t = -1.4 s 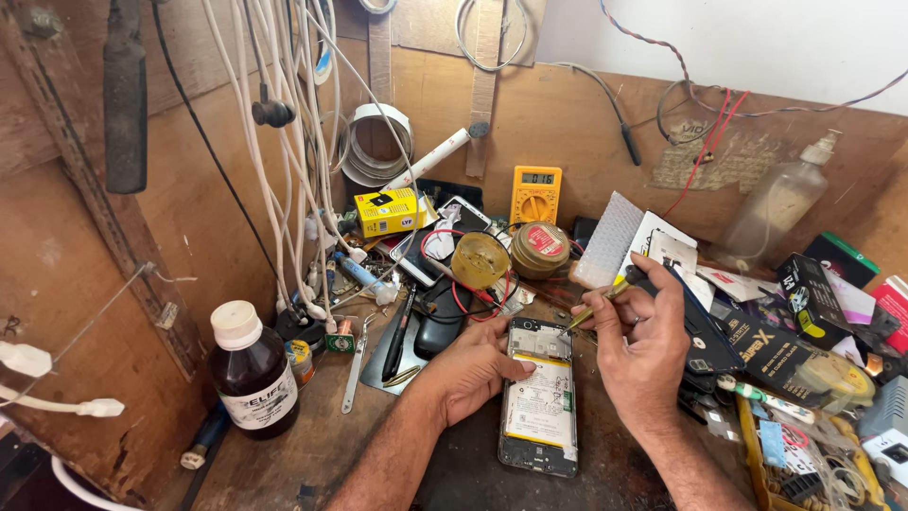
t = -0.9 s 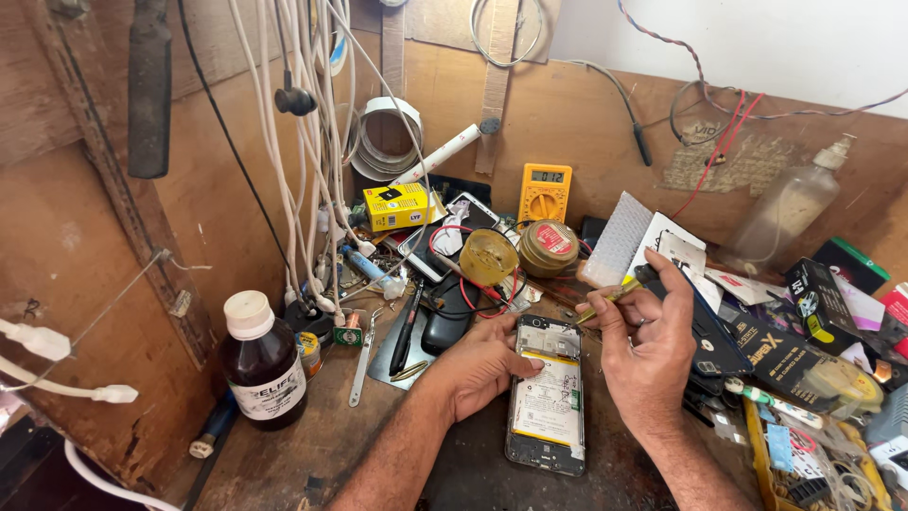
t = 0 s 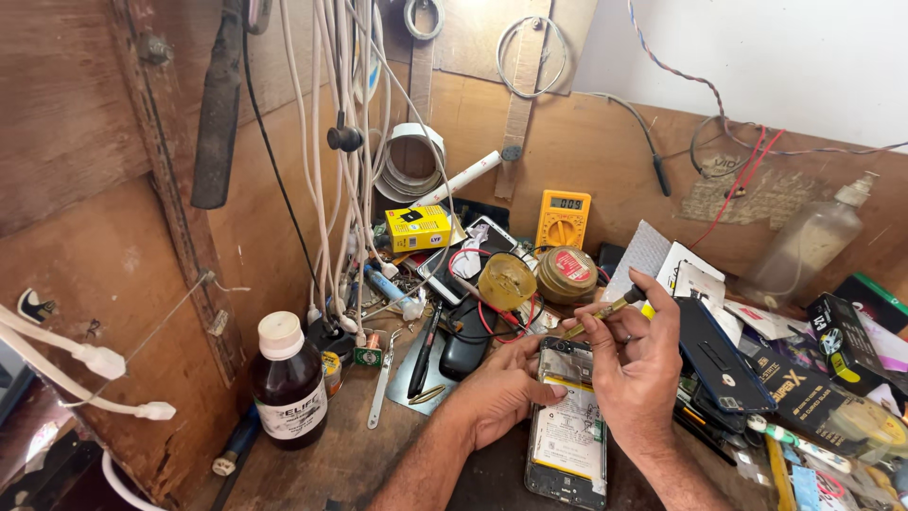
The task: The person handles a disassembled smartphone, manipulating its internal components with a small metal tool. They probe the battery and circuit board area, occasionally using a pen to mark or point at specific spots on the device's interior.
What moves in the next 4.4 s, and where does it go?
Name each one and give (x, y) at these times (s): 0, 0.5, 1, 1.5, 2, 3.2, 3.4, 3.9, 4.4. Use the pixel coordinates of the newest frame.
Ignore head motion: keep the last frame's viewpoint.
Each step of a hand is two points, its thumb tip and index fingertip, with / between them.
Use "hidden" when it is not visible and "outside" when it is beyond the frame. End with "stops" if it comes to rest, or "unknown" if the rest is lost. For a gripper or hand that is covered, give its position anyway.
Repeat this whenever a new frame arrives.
brass precision screwdriver: (603, 312) (598, 314) (572, 318) (577, 317) stops
left hand: (564, 395)/(573, 340) (566, 397)/(574, 338) (563, 396)/(568, 339) (561, 396)/(561, 344) (562, 401)/(574, 359) stops
right hand: (590, 320)/(630, 275) (588, 321)/(628, 277) (554, 331)/(589, 277) (558, 330)/(589, 272) (554, 332)/(590, 274) (568, 318)/(592, 272) (580, 319)/(589, 304) (580, 319)/(593, 272) (570, 317)/(594, 273)

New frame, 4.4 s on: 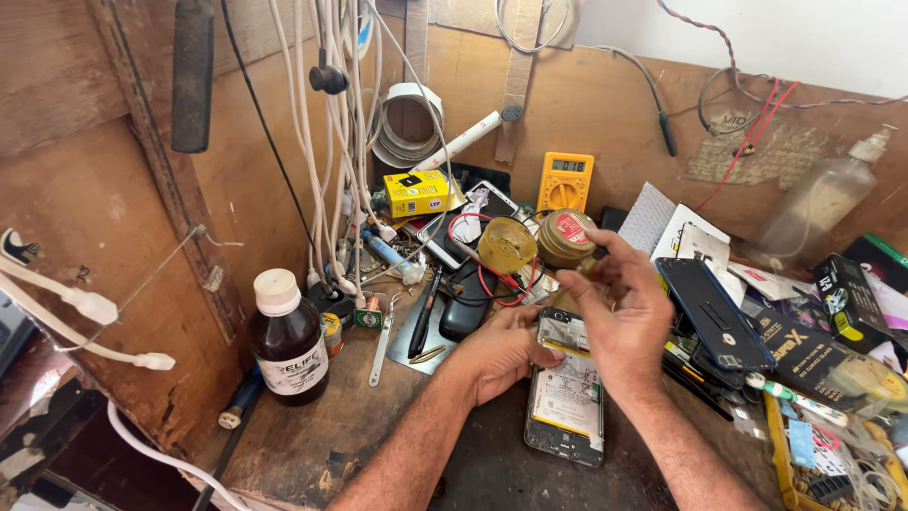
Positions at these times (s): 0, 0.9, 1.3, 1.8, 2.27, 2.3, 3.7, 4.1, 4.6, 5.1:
brass precision screwdriver: (576, 278) (575, 279) (572, 281) (574, 282) (601, 279) (605, 277) (651, 309) (654, 310) (670, 302) (668, 301)
right hand: (565, 277)/(589, 232) (584, 274)/(592, 240) (575, 277)/(591, 233) (574, 278)/(595, 229) (607, 276)/(638, 229) (610, 275)/(642, 229) (641, 303)/(639, 306) (648, 299)/(645, 303) (667, 289)/(660, 293) (660, 290)/(657, 291)

